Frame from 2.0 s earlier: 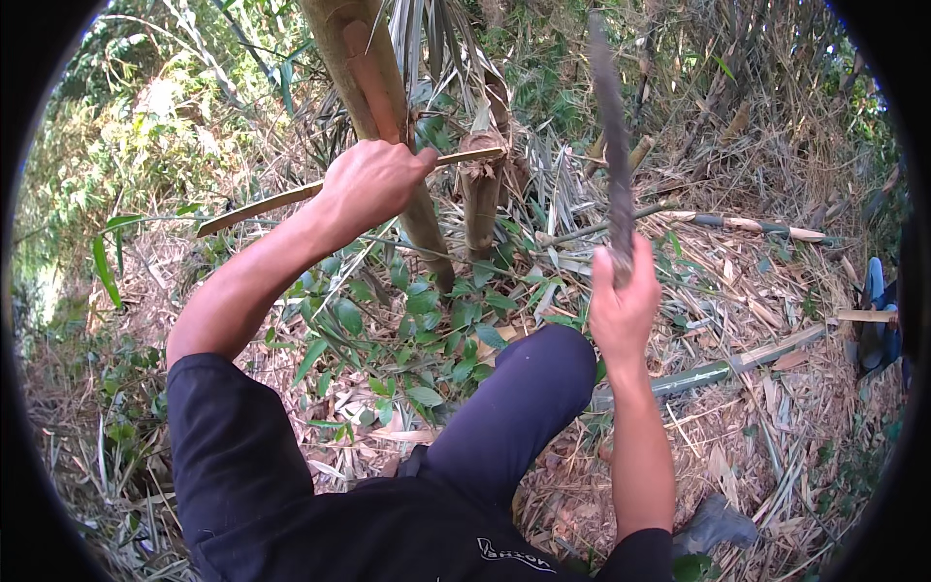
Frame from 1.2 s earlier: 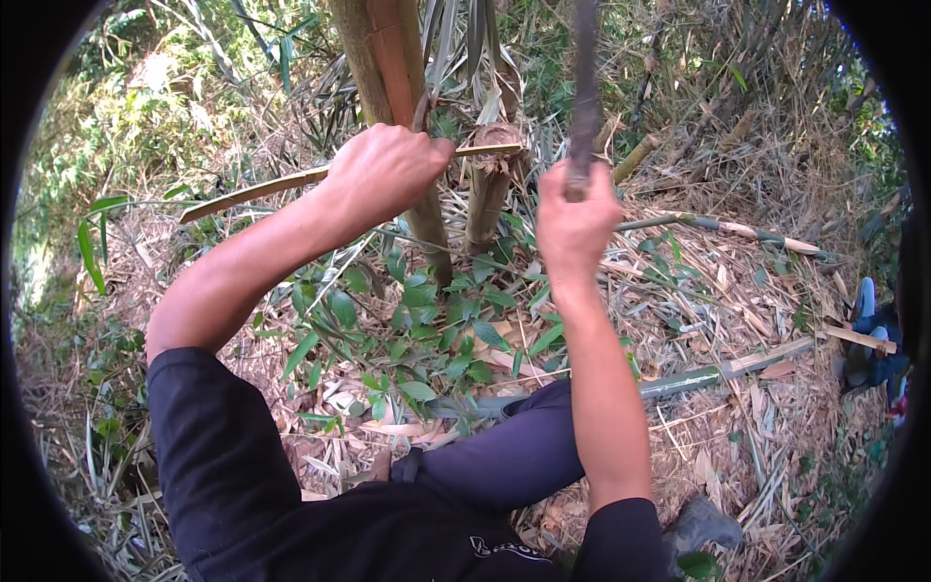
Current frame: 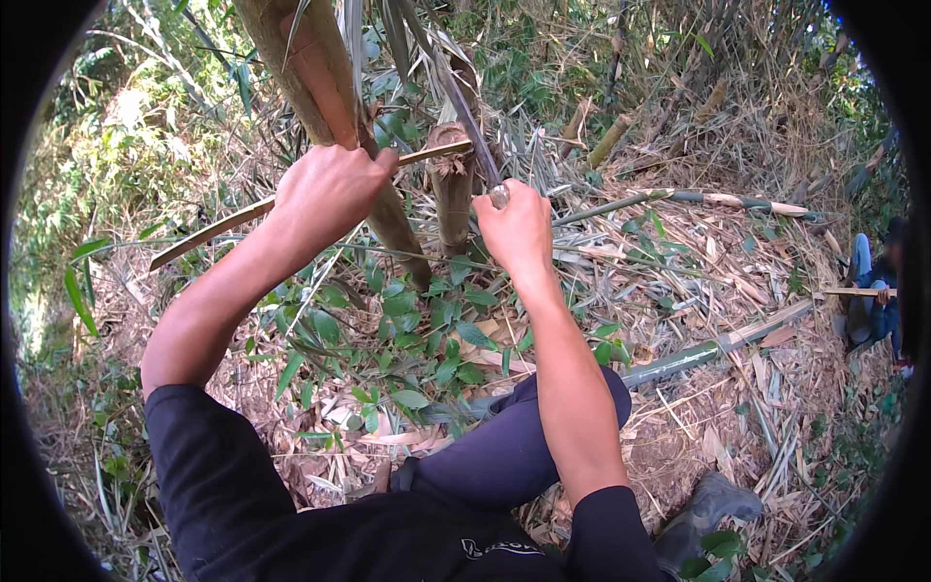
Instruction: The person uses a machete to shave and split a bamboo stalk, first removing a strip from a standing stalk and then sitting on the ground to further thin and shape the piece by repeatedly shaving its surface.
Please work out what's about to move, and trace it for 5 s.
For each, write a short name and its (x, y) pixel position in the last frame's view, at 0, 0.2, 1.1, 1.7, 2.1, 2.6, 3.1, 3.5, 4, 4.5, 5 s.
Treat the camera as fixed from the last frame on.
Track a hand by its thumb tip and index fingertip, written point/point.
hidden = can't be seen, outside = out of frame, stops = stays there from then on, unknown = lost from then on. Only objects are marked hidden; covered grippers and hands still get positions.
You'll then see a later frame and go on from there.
machete: (471, 128) (479, 127) (480, 132) (479, 130) (508, 121) (482, 128) (476, 138) (479, 136) (496, 133) (488, 157) (477, 143)
thin bamboo strip: (308, 191) (312, 191) (310, 192) (327, 198) (326, 201) (315, 191) (313, 199) (322, 196) (315, 189) (309, 179) (311, 174)
left hand: (358, 177)/(372, 162) (360, 175)/(377, 156) (358, 186)/(384, 154) (376, 186)/(390, 151) (370, 188)/(390, 155) (350, 183)/(387, 156) (343, 189)/(386, 155) (343, 193)/(384, 160) (338, 182)/(384, 158) (336, 174)/(382, 146) (335, 170)/(382, 143)
right hand: (487, 196)/(496, 203) (487, 193)/(494, 198) (485, 194)/(493, 197) (481, 194)/(488, 196) (506, 187)/(517, 182) (483, 191)/(490, 189) (482, 200)/(486, 204) (485, 195)/(494, 200) (489, 189)/(493, 191) (486, 196)/(482, 214) (478, 196)/(484, 200)

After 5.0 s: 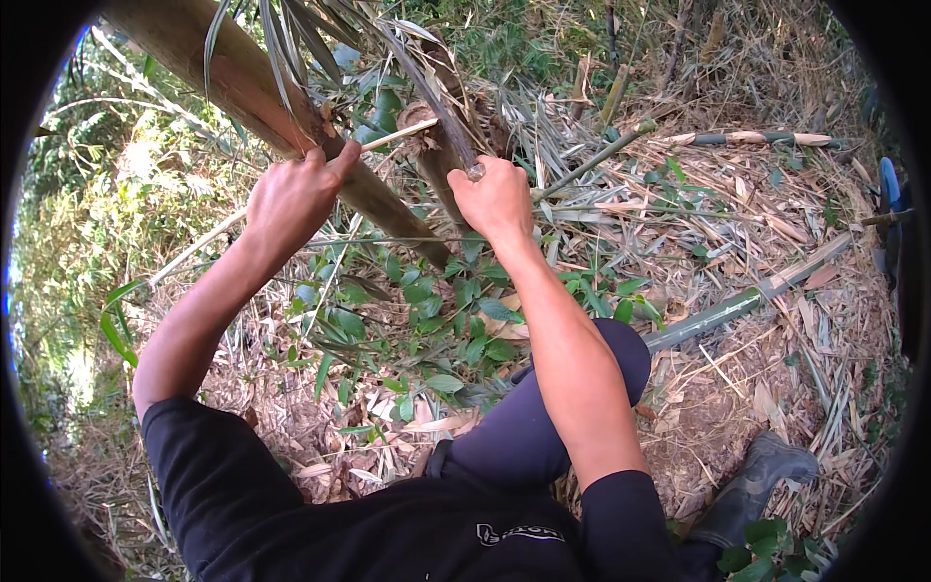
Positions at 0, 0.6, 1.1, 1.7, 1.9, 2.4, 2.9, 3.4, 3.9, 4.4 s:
machete: (447, 119) (450, 109) (459, 115) (441, 112) (450, 113) (513, 78) (443, 116) (444, 114) (444, 123) (467, 95)
left hand: (312, 177)/(351, 142) (313, 180)/(355, 143) (314, 178)/(357, 139) (312, 177)/(352, 143) (312, 181)/(351, 147) (317, 174)/(356, 140) (316, 174)/(353, 140) (315, 177)/(353, 143) (333, 175)/(341, 165) (332, 176)/(343, 161)
right hand: (458, 172)/(469, 174) (462, 157)/(472, 164) (462, 168)/(465, 173) (459, 169)/(467, 175) (454, 166)/(465, 168) (480, 128)/(482, 135) (458, 168)/(464, 165) (459, 164)/(469, 170) (450, 176)/(456, 173) (470, 155)/(477, 169)

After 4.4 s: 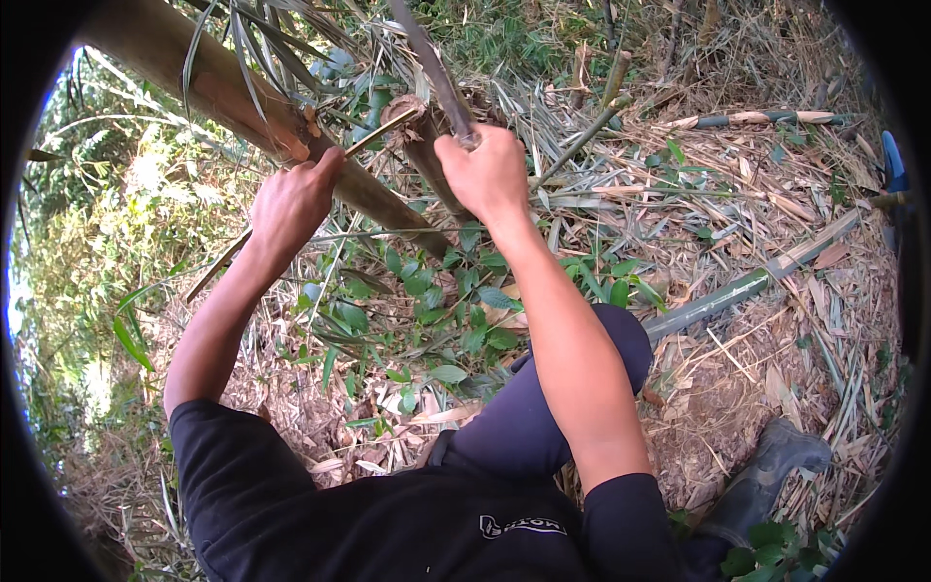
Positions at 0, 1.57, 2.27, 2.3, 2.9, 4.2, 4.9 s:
machete: (442, 87) (424, 114) (412, 117) (408, 127) (436, 116) (438, 121) (406, 148)
thin bamboo strip: (297, 189) (296, 194) (309, 232) (308, 238) (329, 245) (336, 234) (336, 235)
left hand: (323, 174)/(333, 159) (328, 177)/(340, 154) (313, 208)/(341, 213) (315, 208)/(343, 212) (339, 204)/(370, 203) stops
right hand: (449, 144)/(458, 157) (438, 165)/(455, 168) (439, 169)/(459, 171) (434, 173)/(455, 173) (449, 169)/(467, 175) (447, 177)/(463, 185) (438, 181)/(453, 185)

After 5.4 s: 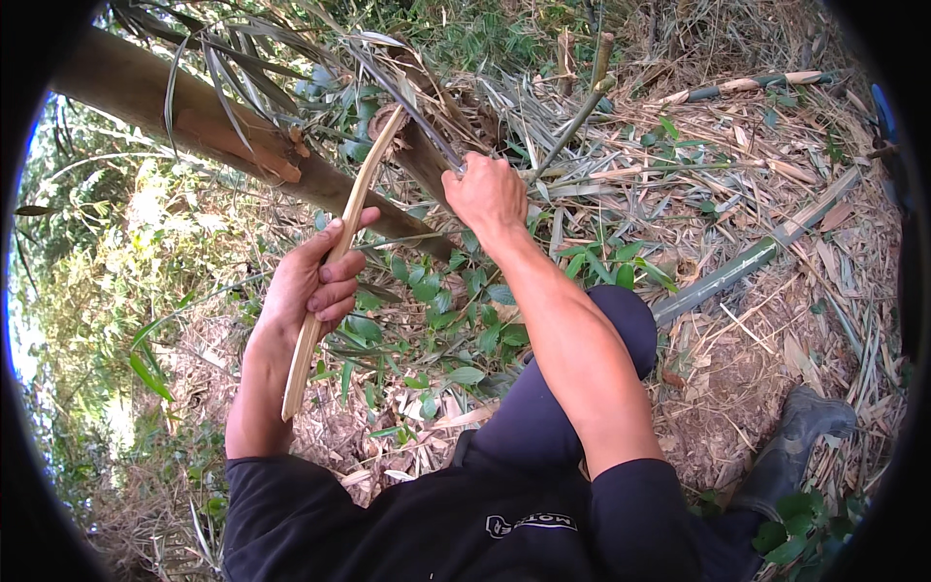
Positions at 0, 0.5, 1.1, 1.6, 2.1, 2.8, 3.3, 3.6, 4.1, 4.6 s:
machete: (426, 128) (392, 155) (418, 142) (388, 157) (542, 136) (809, 432) (780, 413) (744, 421) (717, 440) (724, 436)
thin bamboo strip: (333, 258) (337, 254) (343, 251) (362, 259) (513, 248) (770, 418) (749, 378) (754, 419) (750, 438) (765, 442)
left hand: (332, 226)/(367, 218) (337, 221)/(374, 212) (346, 214)/(379, 207) (361, 225)/(395, 215) (515, 271)/(528, 219) (756, 425)/(783, 400) (740, 386)/(747, 392) (740, 429)/(728, 439) (703, 459)/(719, 450) (733, 455)/(757, 445)
right hand: (444, 178)/(461, 181) (430, 191)/(447, 193) (431, 192)/(448, 197) (428, 184)/(445, 182) (619, 177)/(636, 178) (807, 473)/(798, 490) (777, 460)/(772, 472) (753, 463)/(759, 467) (752, 462)/(753, 477) (753, 461)/(755, 475)

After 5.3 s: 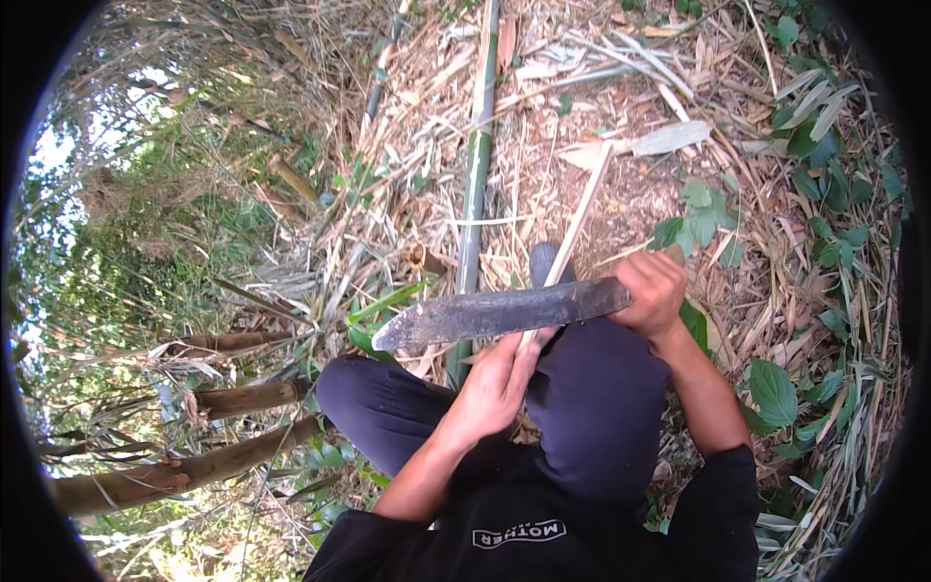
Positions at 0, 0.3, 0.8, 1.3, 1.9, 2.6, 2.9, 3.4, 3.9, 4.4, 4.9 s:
machete: (541, 307) (534, 316) (534, 328) (519, 304) (515, 300) (527, 295) (507, 303) (507, 325) (510, 299) (524, 301) (515, 307)
thin bamboo strip: (550, 285) (552, 278) (501, 328) (519, 277) (509, 319) (501, 403) (513, 279) (472, 344) (505, 290) (499, 386) (514, 300)
left hand: (532, 355)/(538, 338) (538, 330)/(540, 316) (497, 400)/(506, 388) (516, 325)/(528, 300) (505, 360)/(510, 327) (493, 437)/(499, 407) (503, 320)/(519, 328) (484, 406)/(481, 370) (501, 330)/(513, 332) (499, 403)/(501, 376) (507, 349)/(505, 314)
right hand: (599, 285)/(625, 285) (594, 280)/(618, 280) (592, 278)/(615, 279) (576, 278)/(604, 273) (572, 291)/(602, 278) (585, 291)/(611, 283) (565, 292)/(593, 280) (571, 290)/(588, 279) (567, 288)/(597, 277) (589, 290)/(613, 285) (578, 282)/(601, 278)

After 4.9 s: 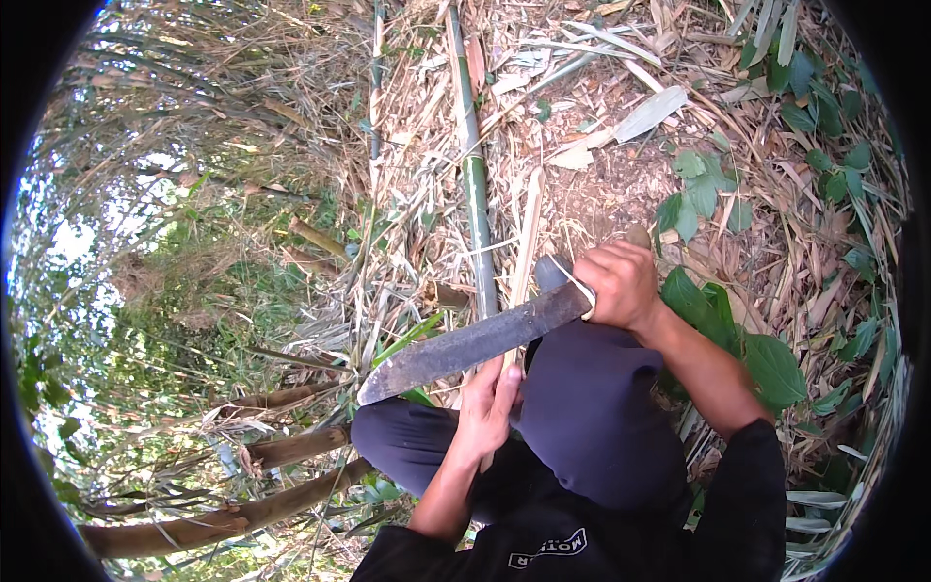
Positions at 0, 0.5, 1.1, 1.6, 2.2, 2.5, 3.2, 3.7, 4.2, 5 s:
machete: (512, 327) (511, 314) (500, 320) (497, 332) (533, 260) (508, 310) (524, 286) (526, 317) (529, 272) (564, 282)
thin bamboo strip: (514, 320) (498, 457) (483, 305) (505, 303) (515, 464) (487, 346) (496, 458) (508, 368) (501, 336) (559, 377)
left hand: (513, 369)/(509, 335) (504, 490)/(499, 457) (482, 340)/(506, 349) (507, 346)/(515, 335) (507, 472)/(500, 441) (493, 376)/(493, 343) (499, 466)/(500, 437) (512, 410)/(515, 380) (506, 363)/(493, 322) (556, 407)/(551, 366)
right hand: (570, 291)/(593, 282) (579, 292)/(604, 285) (571, 291)/(583, 282) (570, 296)/(583, 285) (590, 297)/(611, 280) (558, 298)/(589, 275) (582, 291)/(610, 276) (577, 294)/(603, 280) (586, 283)/(612, 273) (597, 282)/(628, 277)

